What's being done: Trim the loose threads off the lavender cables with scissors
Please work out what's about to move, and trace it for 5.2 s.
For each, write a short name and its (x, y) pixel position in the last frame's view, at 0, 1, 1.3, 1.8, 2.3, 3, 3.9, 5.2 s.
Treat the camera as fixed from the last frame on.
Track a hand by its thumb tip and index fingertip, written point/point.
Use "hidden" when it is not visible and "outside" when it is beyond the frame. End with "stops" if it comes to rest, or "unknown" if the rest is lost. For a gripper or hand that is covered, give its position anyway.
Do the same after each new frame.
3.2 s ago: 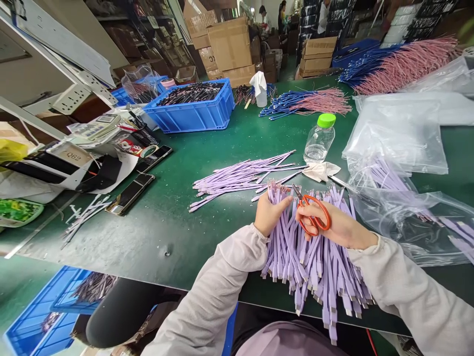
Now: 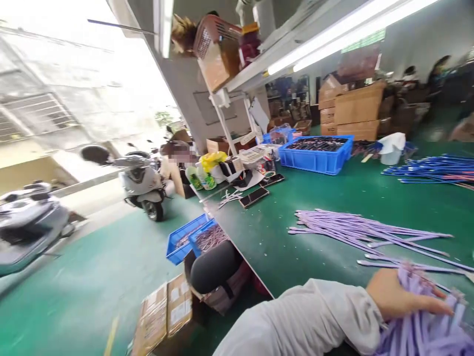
small bunch of lavender cables: hidden (399, 332) (406, 336) (404, 331) (415, 340) (412, 342) (406, 333) (409, 340)

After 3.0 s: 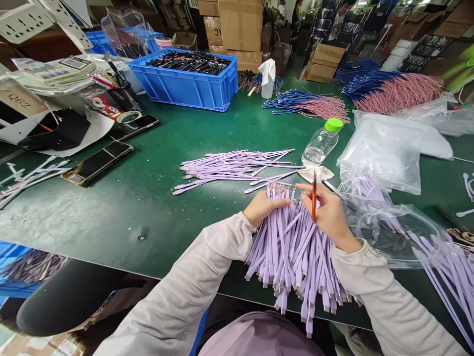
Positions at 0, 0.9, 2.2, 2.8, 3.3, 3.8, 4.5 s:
orange-handled scissors: (314, 198) (307, 199) (307, 201) (310, 196) (306, 203) (307, 204) (300, 205)
left hand: (295, 201)/(290, 198) (287, 194)/(286, 193) (292, 198)/(288, 193) (296, 205)/(290, 200) (294, 203)/(289, 199) stops
right hand: (303, 196)/(298, 187) (308, 196)/(304, 193) (302, 198)/(294, 193) (296, 194)/(294, 187) (301, 199)/(293, 193) (302, 199)/(295, 198) (299, 201)/(292, 200)

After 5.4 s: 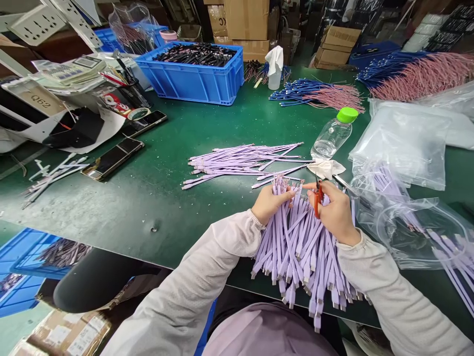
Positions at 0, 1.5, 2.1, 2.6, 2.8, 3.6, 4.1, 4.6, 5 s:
orange-handled scissors: (318, 198) (325, 194) (308, 211) (308, 210) (308, 210) (315, 204) (307, 211) (311, 206) (320, 193)
right hand: (311, 193)/(303, 189) (307, 194)/(302, 190) (295, 211)/(306, 224) (294, 211)/(306, 224) (294, 210)/(305, 225) (301, 203)/(311, 217) (294, 210)/(304, 226) (299, 203)/(306, 216) (308, 195)/(304, 188)

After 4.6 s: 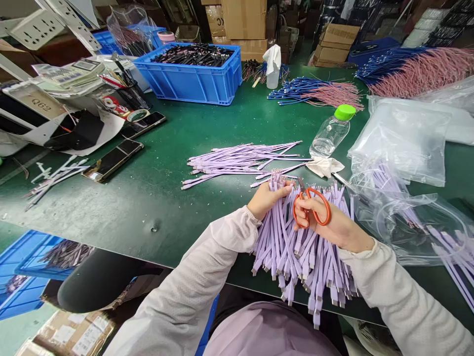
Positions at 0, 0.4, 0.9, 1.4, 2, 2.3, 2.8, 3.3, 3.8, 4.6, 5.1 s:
orange-handled scissors: (310, 204) (318, 192) (312, 194) (316, 193) (306, 208) (305, 208) (304, 208) (318, 193) (311, 195) (307, 209) (306, 208)
right hand: (297, 202)/(304, 214) (307, 193)/(302, 187) (307, 195)/(296, 181) (306, 190)/(304, 181) (292, 208)/(300, 218) (290, 206)/(299, 218) (290, 207)/(293, 217) (303, 194)/(299, 186) (305, 198)/(298, 184) (294, 207)/(303, 219) (295, 205)/(304, 217)

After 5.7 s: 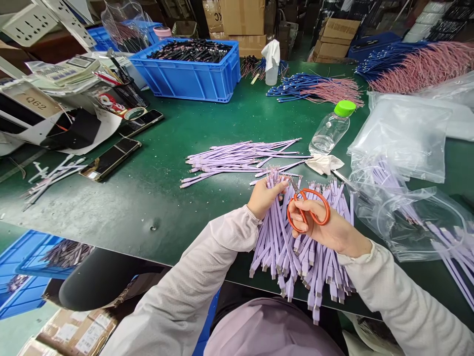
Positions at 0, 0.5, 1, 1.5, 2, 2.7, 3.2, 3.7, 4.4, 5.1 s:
orange-handled scissors: (305, 207) (306, 206) (311, 200) (314, 192) (312, 193) (314, 194) (319, 191) (309, 199) (318, 191) (283, 211)
left hand: (291, 182)/(288, 182) (290, 180)/(291, 180) (294, 182)/(295, 182) (298, 186)/(294, 187) (295, 188)/(290, 189) (296, 189)/(294, 191) (299, 191)/(296, 193) (298, 193)/(290, 188) (299, 191)/(293, 188) (275, 162)/(271, 175)
right hand: (295, 203)/(292, 211) (296, 201)/(293, 209) (297, 196)/(300, 208) (306, 195)/(299, 181) (306, 196)/(298, 178) (310, 193)/(303, 176) (311, 190)/(306, 179) (308, 195)/(300, 186) (308, 190)/(304, 183) (284, 215)/(281, 214)

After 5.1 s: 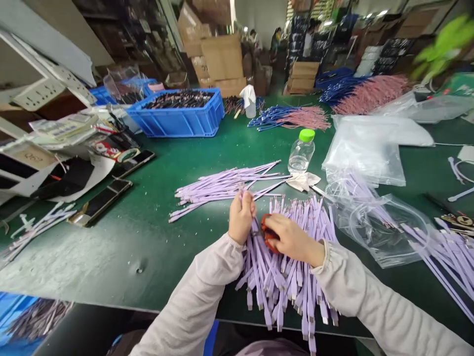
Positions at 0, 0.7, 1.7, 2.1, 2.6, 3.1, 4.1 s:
small bunch of lavender cables: (254, 249) (237, 214) (228, 236) (213, 233) (256, 185) (245, 166) (201, 109)
left hand: (252, 188)/(252, 200) (258, 200)/(255, 206) (241, 237)/(238, 206) (215, 228)/(218, 226) (266, 196)/(269, 175) (259, 165)/(259, 160) (221, 117)/(216, 119)
right hand: (270, 236)/(266, 236) (264, 245)/(268, 243) (269, 238)/(270, 243) stops

